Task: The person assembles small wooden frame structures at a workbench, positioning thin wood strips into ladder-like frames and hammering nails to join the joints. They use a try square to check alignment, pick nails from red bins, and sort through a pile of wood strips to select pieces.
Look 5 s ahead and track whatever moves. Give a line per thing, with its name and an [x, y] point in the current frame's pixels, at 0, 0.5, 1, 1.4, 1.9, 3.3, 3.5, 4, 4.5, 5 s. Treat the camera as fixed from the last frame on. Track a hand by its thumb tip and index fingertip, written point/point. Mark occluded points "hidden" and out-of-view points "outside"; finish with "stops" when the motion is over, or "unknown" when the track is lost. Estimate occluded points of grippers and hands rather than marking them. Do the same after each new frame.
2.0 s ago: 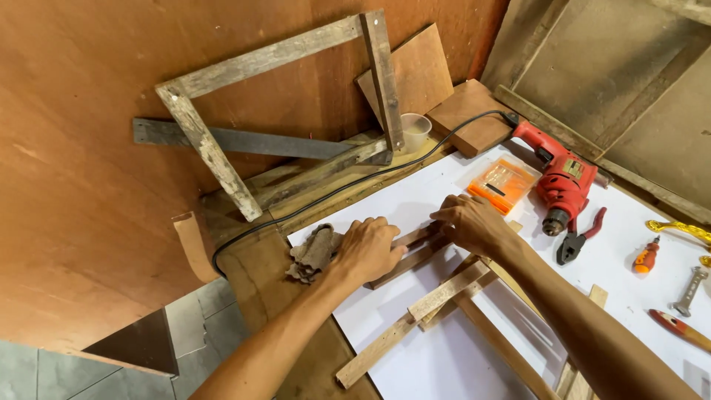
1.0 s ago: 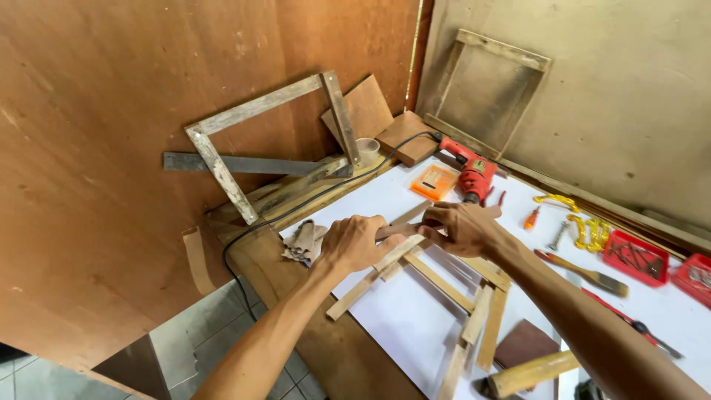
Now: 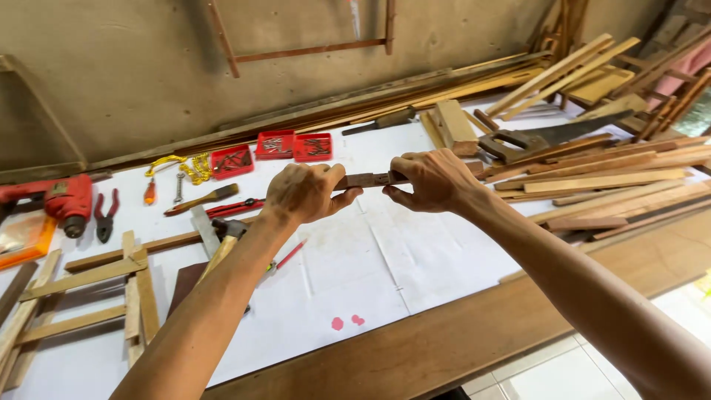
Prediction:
dark notched wood strip: [375, 179] [393, 170] [336, 192] [316, 201] [311, 202] stops
dark notched wood strip: [13, 293] [13, 293] [13, 293] [13, 293] [13, 293] [13, 293] [13, 293] [13, 293] [13, 293] outside
left hand: [358, 190]/[330, 184] [379, 178]/[365, 171] [333, 210]/[323, 208] [323, 216]/[312, 219] [326, 215]/[308, 205] [88, 362]/[59, 360] outside outside outside outside
right hand: [387, 191]/[404, 180] [414, 172]/[414, 162] [345, 184]/[340, 177] [320, 187]/[307, 190] [317, 192]/[300, 192] [157, 272]/[124, 262] [106, 292]/[67, 284] outside outside outside

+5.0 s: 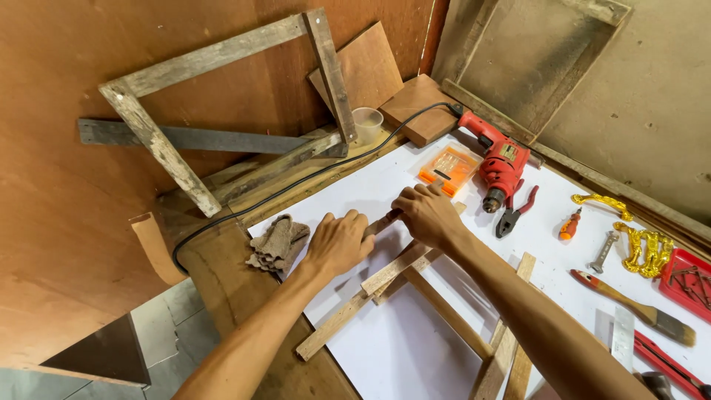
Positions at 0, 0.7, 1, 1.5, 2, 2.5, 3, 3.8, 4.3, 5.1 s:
dark notched wood strip: [383, 222] [465, 262] [624, 354] outside outside outside outside outside outside outside
left hand: [370, 237]/[358, 236] [476, 316]/[475, 287] outside outside outside outside outside outside outside outside
right hand: [398, 217]/[397, 211] [529, 306]/[525, 291] outside outside outside outside outside outside outside outside

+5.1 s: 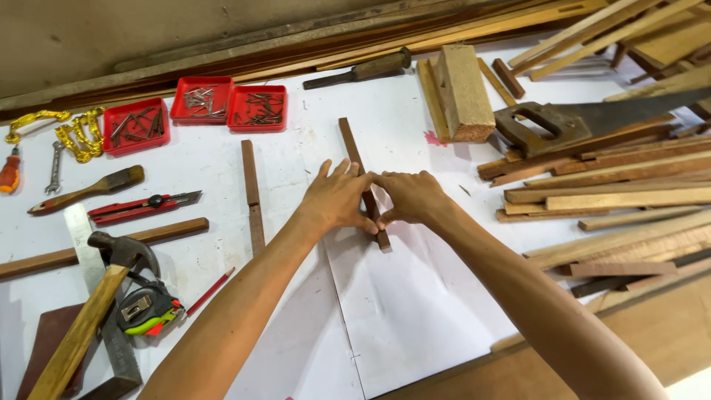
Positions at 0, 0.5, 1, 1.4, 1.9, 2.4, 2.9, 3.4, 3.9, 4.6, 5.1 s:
thin wood strip with pale face: [630, 199] [630, 199] [630, 199] [630, 199] [630, 199] [630, 199] [634, 202] [633, 198] [626, 195] [606, 202] [598, 201]
left hand: [375, 238]/[370, 184] [370, 224]/[369, 197] [368, 239]/[364, 192] [413, 235]/[412, 199] [542, 273]/[538, 242] [612, 249]/[595, 238] [591, 235]/[588, 226] [594, 203]/[595, 205] [588, 199]/[583, 194] [590, 208]/[585, 210] [604, 214]/[591, 211]
right hand: [383, 231]/[374, 184] [385, 229]/[381, 197] [392, 224]/[389, 207] [474, 256]/[471, 231] [620, 269]/[617, 242] [635, 247]/[633, 230] [635, 232]/[629, 215] [656, 230]/[646, 204] [655, 231]/[636, 212] [648, 237]/[655, 219] [661, 230]/[675, 203]

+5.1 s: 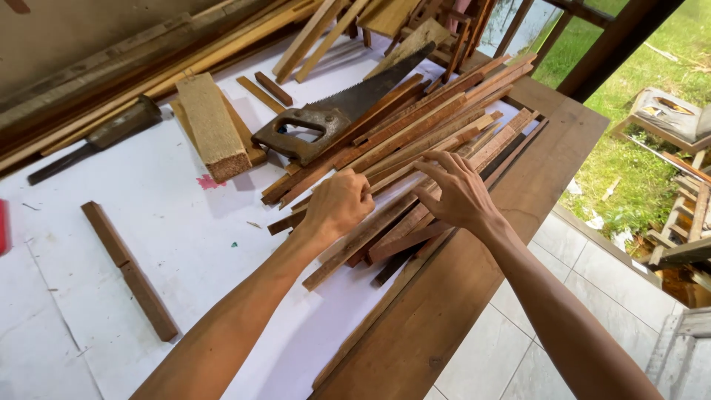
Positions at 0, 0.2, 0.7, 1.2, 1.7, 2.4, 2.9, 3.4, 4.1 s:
dark notched wood strip: [129, 269] [129, 269] [129, 269] [129, 269] [129, 269] [129, 269] [129, 269] [129, 269] [152, 276]
thin wood strip with pale face: [389, 172] [379, 160] [296, 202] outside outside outside outside outside [55, 323]
left hand: [370, 196]/[362, 197] [346, 196]/[345, 195] [223, 238]/[246, 237] outside outside outside outside outside [35, 347]/[33, 331]
right hand: [415, 191]/[416, 163] [404, 189]/[402, 152] [317, 204]/[294, 186] [36, 317]/outside outside outside outside [46, 309]/[21, 298] [126, 314]/[91, 269]

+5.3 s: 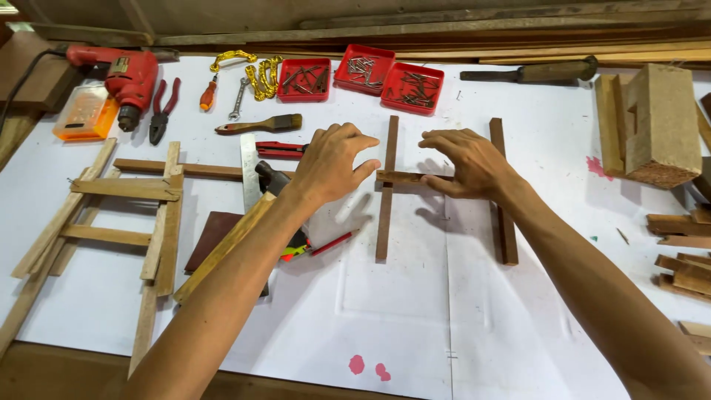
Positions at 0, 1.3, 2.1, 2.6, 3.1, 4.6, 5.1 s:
dark notched wood strip: [387, 187] [373, 176] [374, 172] [376, 169] [371, 171] [376, 175] [376, 175]
left hand: [377, 166]/[375, 146] [380, 197]/[364, 187] [376, 160]/[366, 171] [379, 182]/[363, 168] [376, 185]/[363, 184] [393, 88]/[387, 91] [403, 80]/[401, 82]
right hand: [426, 178]/[422, 146] [391, 182]/[385, 164] [390, 176]/[384, 159] [391, 173]/[388, 157] [386, 176]/[382, 159] [412, 91]/[414, 84] [413, 91]/[413, 83]

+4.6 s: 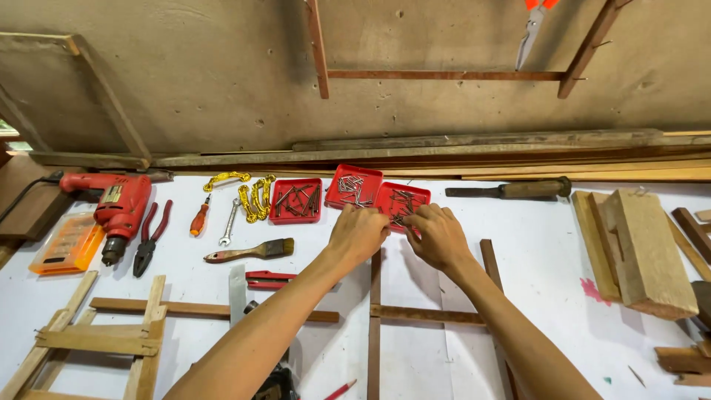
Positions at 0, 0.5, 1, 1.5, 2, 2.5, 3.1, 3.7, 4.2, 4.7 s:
small metal nail: hidden hidden hidden hidden hidden [367, 320] [359, 306] stops
left hand: [387, 229]/[382, 231] [396, 208]/[393, 210] [395, 193]/[389, 194] [379, 258]/[377, 259] [377, 370]/[374, 376] [366, 327]/[365, 319] [346, 310]/[354, 308] [362, 305]/[359, 306] [359, 324]/[356, 317] [360, 317]/[359, 315]
right hand: [407, 230]/[408, 222] [406, 221]/[405, 212] [410, 207]/[412, 198] [392, 270]/[397, 265] [396, 377]/[403, 372] [372, 325]/[376, 320] [368, 305]/[366, 301] [375, 319]/[370, 306] stops

